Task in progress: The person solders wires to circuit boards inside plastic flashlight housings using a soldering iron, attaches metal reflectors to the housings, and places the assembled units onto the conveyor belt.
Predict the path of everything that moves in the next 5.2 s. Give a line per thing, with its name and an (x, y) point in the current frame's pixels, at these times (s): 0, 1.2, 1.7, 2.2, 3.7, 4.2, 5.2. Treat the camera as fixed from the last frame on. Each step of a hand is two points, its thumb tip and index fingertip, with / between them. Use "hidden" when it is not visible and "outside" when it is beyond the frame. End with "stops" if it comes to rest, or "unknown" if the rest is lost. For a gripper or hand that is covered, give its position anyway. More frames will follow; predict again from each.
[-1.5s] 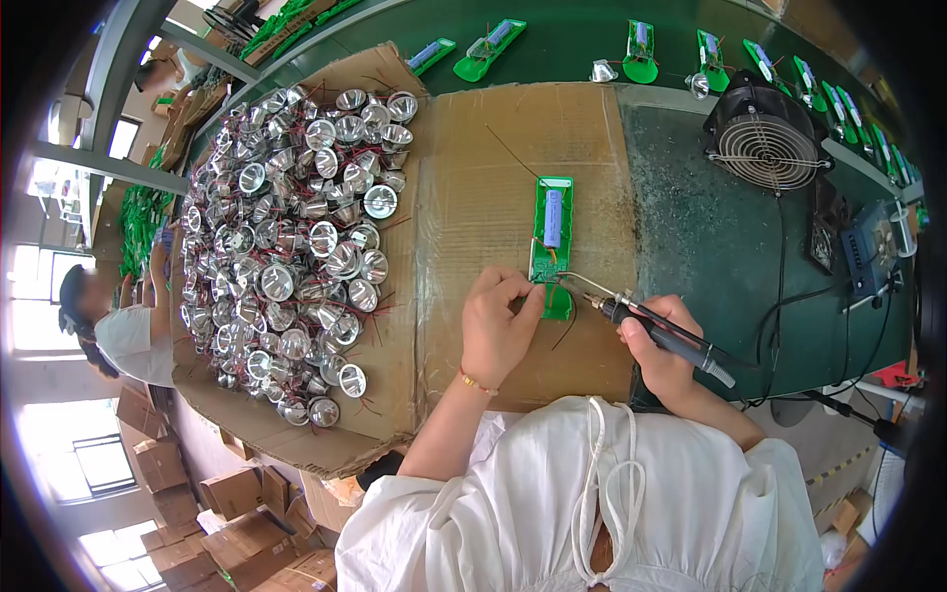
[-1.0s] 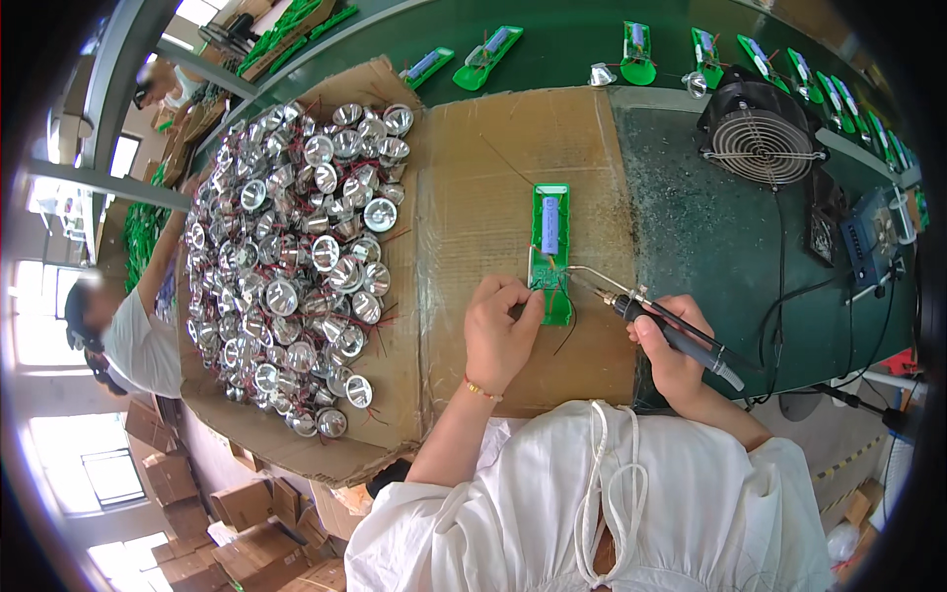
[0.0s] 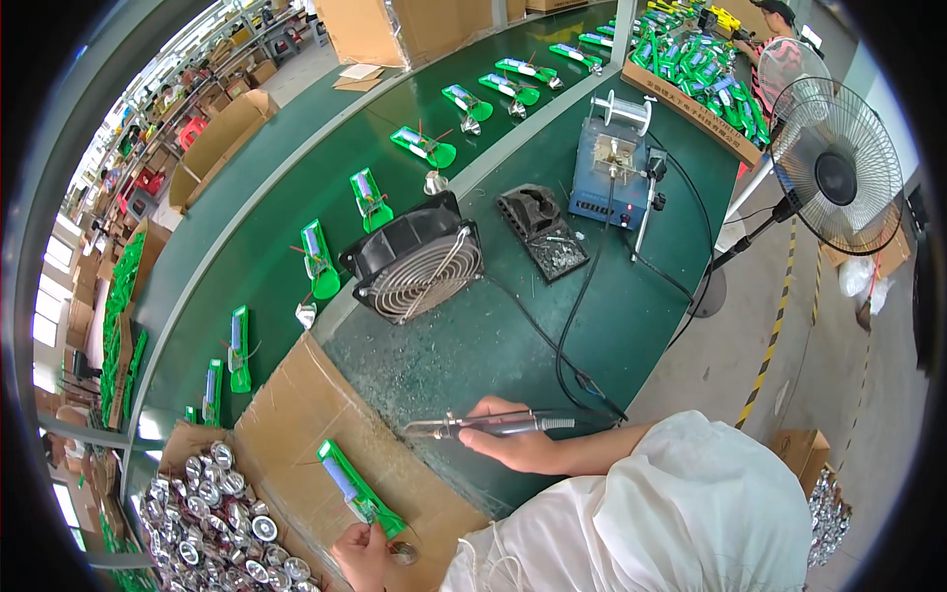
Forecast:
soldering iron: (496, 425) (493, 422) (486, 419) (489, 421) (471, 485) (476, 482) (466, 483)
green flashlight housing: (358, 488) (286, 290) stops
green flashlight housing: (240, 349) (309, 444) (363, 492) stops
metal reflector with wires: (402, 552) (284, 348) stops
left hand: (373, 526)/(365, 523) (331, 477)/(301, 457) (255, 530)/(230, 540) (278, 544)/(277, 550) (383, 519)/(381, 522) stops
right hand: (464, 434)/(470, 427) (459, 432)/(460, 425) (450, 429)/(456, 426) (453, 429)/(460, 427) (443, 499)/(449, 485) (447, 489)/(453, 476) (434, 494)/(440, 481)

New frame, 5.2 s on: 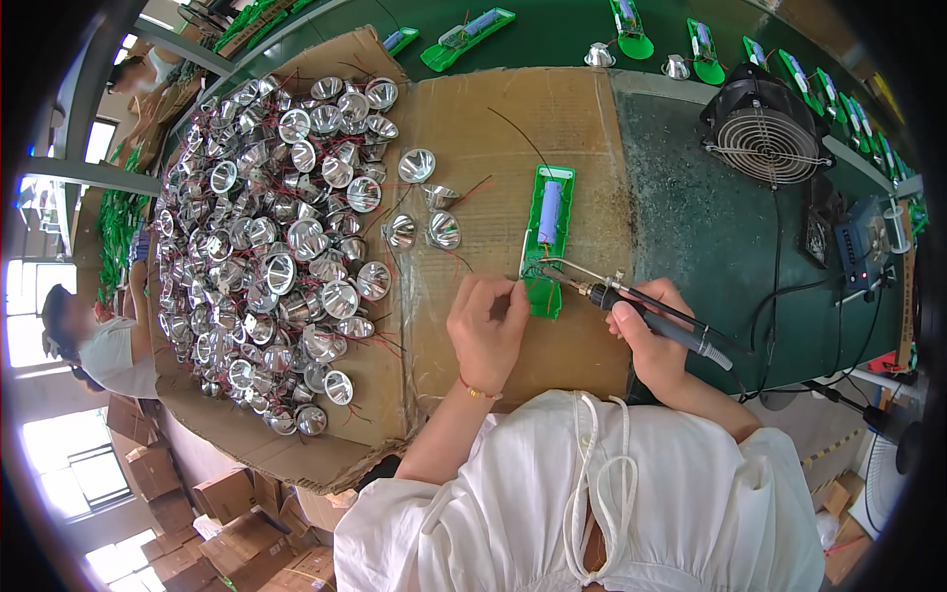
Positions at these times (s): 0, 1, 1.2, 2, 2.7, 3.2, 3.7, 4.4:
soldering iron: (656, 321) (691, 321) (713, 315) (683, 291) (679, 270) (670, 241) (665, 226) (666, 241)
green flashlight housing: (547, 240) (547, 240) (564, 200) (630, 29) stops
green flashlight housing: (468, 37) (468, 37) (468, 37) (498, 31) (614, 265) stops
metal reflector with wires: (500, 306) (515, 337) (561, 297) (610, 62) stops
left hand: (518, 282)/(510, 285) (508, 287)/(500, 278) (525, 253)/(517, 255) (455, 64)/(456, 39) (460, 196)/(445, 183) (398, 153)/(413, 149) (516, 234)/(521, 211) (525, 268)/(516, 261)
right hand: (616, 305)/(627, 297) (660, 304)/(669, 301) (683, 297)/(691, 297) (658, 270)/(659, 264) (661, 252)/(659, 249) (655, 225)/(650, 224) (654, 214)/(650, 210) (652, 222)/(653, 218)

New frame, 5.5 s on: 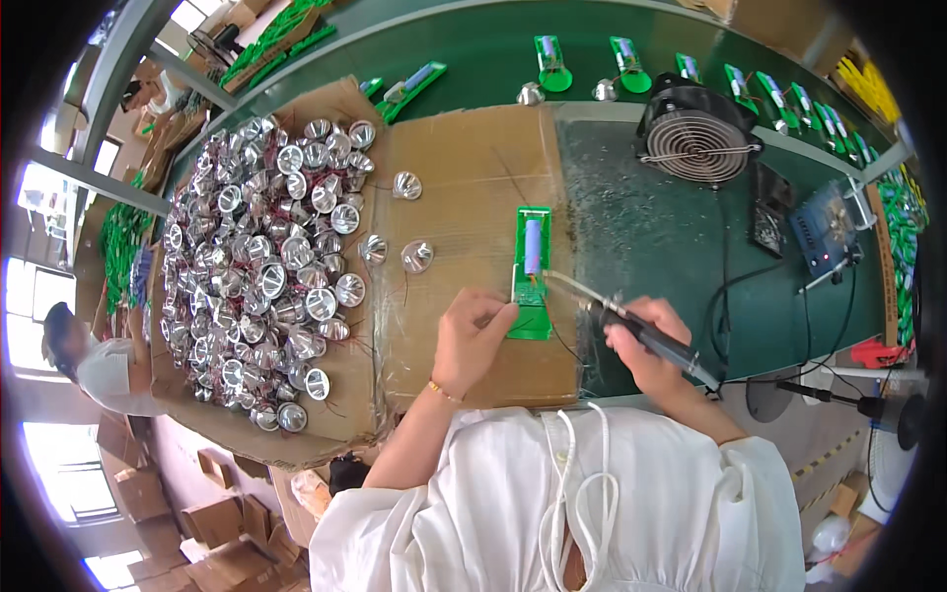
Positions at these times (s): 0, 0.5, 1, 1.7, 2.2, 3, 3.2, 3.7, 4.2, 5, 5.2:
soldering iron: (648, 334) (640, 350) (645, 349) (649, 352) (639, 344) (655, 333) (667, 308) (655, 309) (659, 296) (668, 308) (663, 310)
green flashlight housing: (531, 271) (531, 271) (531, 271) (531, 271) (531, 271) (531, 271) (551, 232) (559, 60) stops
green flashlight housing: (411, 89) (411, 89) (411, 89) (411, 89) (411, 89) (411, 89) (411, 89) (455, 71) (508, 206) (516, 253) (516, 253)
metal reflector with wires: hidden (498, 328) (499, 325) (498, 323) (498, 322) (498, 358) (531, 324) (534, 89) stops
left hand: (511, 308)/(508, 308) (521, 317)/(516, 316) (524, 314)/(519, 318) (530, 338)/(524, 333) (520, 308)/(512, 315) (516, 308)/(504, 315) (523, 288)/(511, 295) (462, 72)/(441, 44) (518, 244)/(485, 195) (454, 329)/(421, 298) (464, 306)/(442, 297)
right hand: (613, 329)/(621, 315) (609, 344)/(620, 332) (619, 341)/(628, 331) (620, 345)/(629, 335) (602, 334)/(613, 327) (624, 317)/(634, 313) (637, 295)/(647, 295) (624, 293)/(633, 294) (634, 280)/(640, 280) (638, 290)/(645, 291) (634, 293)/(640, 293)

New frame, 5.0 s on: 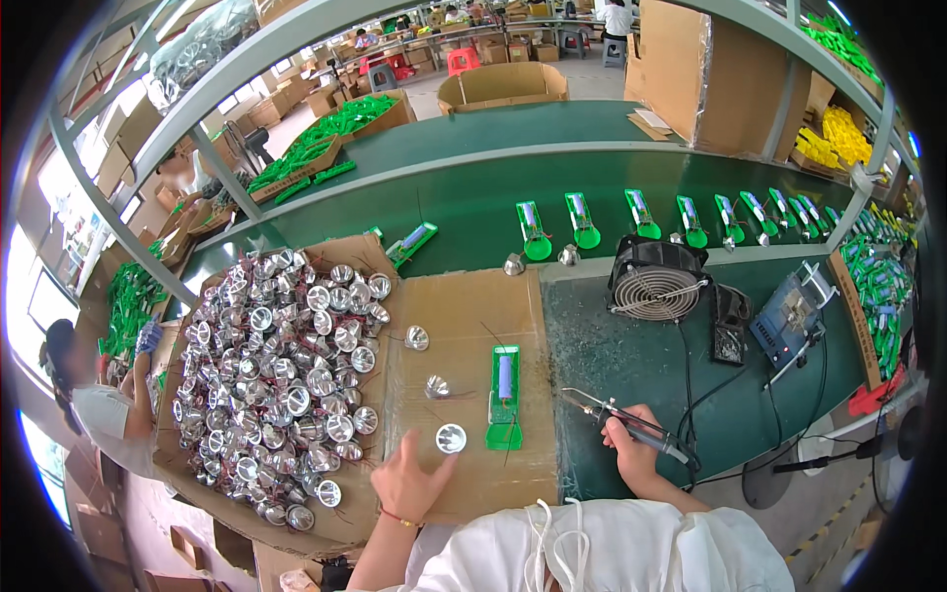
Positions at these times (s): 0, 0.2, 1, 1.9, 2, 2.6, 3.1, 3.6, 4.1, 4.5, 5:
soldering iron: (636, 428) (632, 430) (608, 452) (600, 446) (603, 446) (605, 451) (606, 447) (593, 442) (524, 418) stops
metal reflector with wires: (450, 438) hidden hidden hidden hidden (500, 461) stops
left hand: (454, 456)/(425, 429) (462, 438)/(443, 430) (479, 428)/(477, 427) (491, 424)/(486, 430) (492, 424)/(486, 431) (501, 428)/(495, 429) (507, 429)/(499, 431) (503, 428)/(498, 426) (493, 426)/(490, 419) stops
right hand: (609, 417)/(616, 417) (606, 420)/(612, 419) (583, 450)/(592, 440) (572, 438)/(581, 432) (575, 439)/(583, 432) (573, 443)/(583, 437) (576, 441)/(585, 436) (561, 441)/(569, 423) (513, 418)/(504, 396) stops

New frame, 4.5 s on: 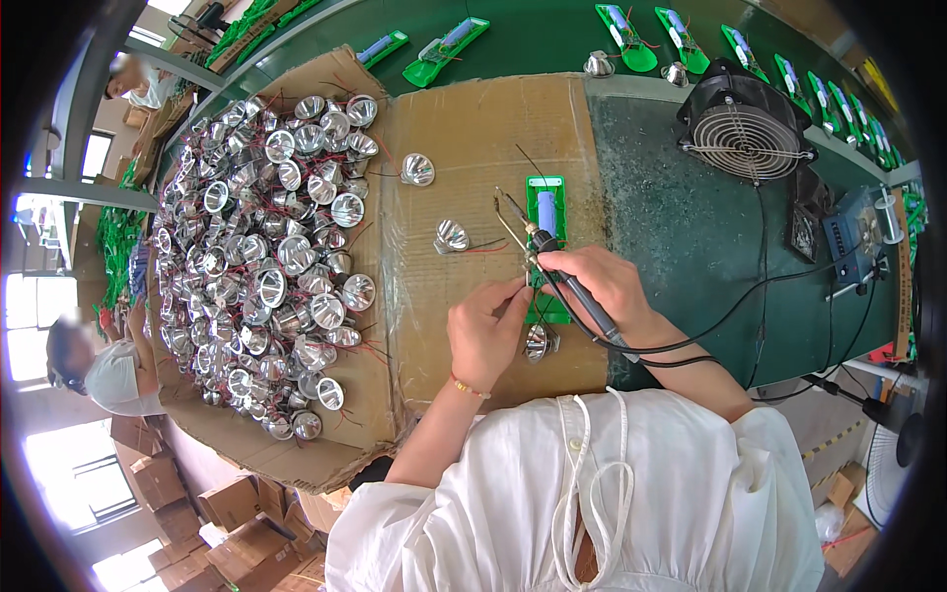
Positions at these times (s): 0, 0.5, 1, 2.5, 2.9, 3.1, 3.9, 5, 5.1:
soldering iron: (574, 286) (573, 278) (573, 279) (677, 298) (700, 303) (701, 321) (673, 352) stops
green flashlight housing: (445, 50) (445, 50) (445, 50) (479, 78) (556, 259) stops
metal reflector with wires: (539, 342) (541, 341) (544, 341) (570, 67) stops
metal reflector with wires: (451, 237) (451, 237) (451, 237) (451, 237) (451, 237) (453, 235) (517, 328) (515, 321) (517, 317)
left hand: (524, 291)/(521, 281) (520, 290)/(518, 281) (517, 286)/(515, 281) (485, 118)/(463, 116) (529, 300)/(491, 275) (474, 258)/(472, 242) (539, 312)/(533, 313) (542, 302)/(532, 305) (540, 297)/(529, 303)
right hand: (554, 282)/(548, 256) (560, 279)/(545, 250) (558, 284)/(543, 251) (650, 284)/(655, 268) (671, 286)/(676, 268) (672, 304)/(680, 283) (638, 342)/(644, 329) (640, 340)/(647, 326) (633, 338)/(641, 324)

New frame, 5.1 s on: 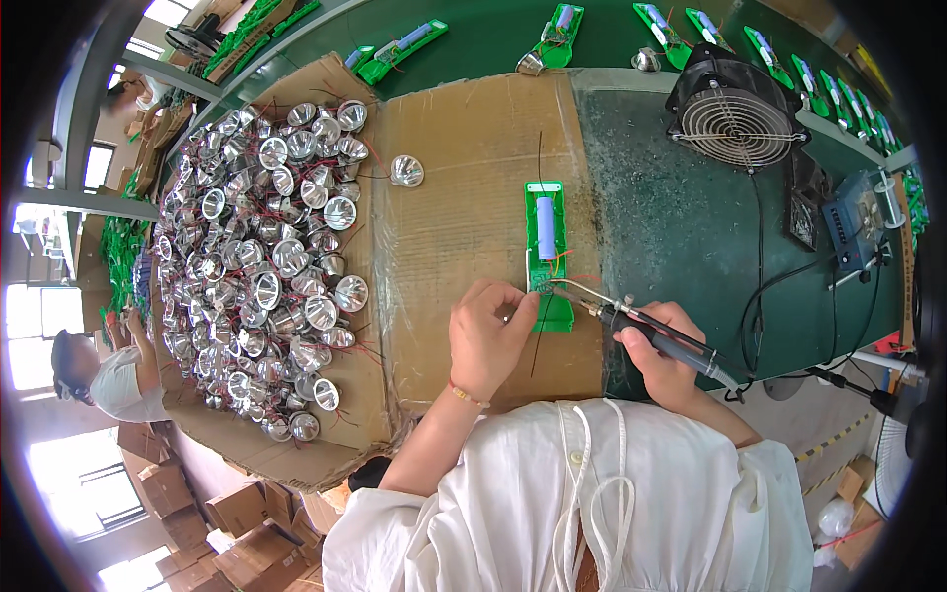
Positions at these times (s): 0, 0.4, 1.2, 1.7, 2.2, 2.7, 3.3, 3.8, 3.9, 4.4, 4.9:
soldering iron: (664, 340) (663, 336) (691, 307) (680, 309) (659, 293) (684, 296) (686, 318) (644, 319) (641, 316) (644, 314) (659, 318)
green flashlight housing: (547, 255) (547, 255) (539, 251) (529, 27) stops
green flashlight housing: (402, 49) (402, 49) (402, 49) (449, 24) (456, 82) (513, 236) stops
metal reflector with wires: (506, 312) (514, 323) (531, 345) (505, 57) stops
metal reflector with wires: (405, 170) (405, 170) (405, 170) (405, 170) (405, 170) (401, 173) (484, 330) hidden hidden hidden hidden
left hand: (532, 293)/(522, 300) (533, 292)/(521, 300) (520, 296)/(512, 297) (442, 41)/(421, 22) (427, 122)/(421, 75) (421, 168)/(381, 156) (482, 289)/(476, 292) (497, 277)/(490, 282) (500, 276)/(493, 281) (506, 276)/(498, 281) (507, 281)/(496, 277)
right hand: (627, 331)/(636, 318) (626, 327)/(631, 317) (669, 291)/(673, 284) (641, 295)/(652, 287) (630, 278)/(631, 268) (652, 275)/(653, 270) (646, 302)/(651, 293) (601, 309)/(611, 298) (598, 305)/(608, 296) (598, 301)/(608, 293) (623, 302)/(629, 293)

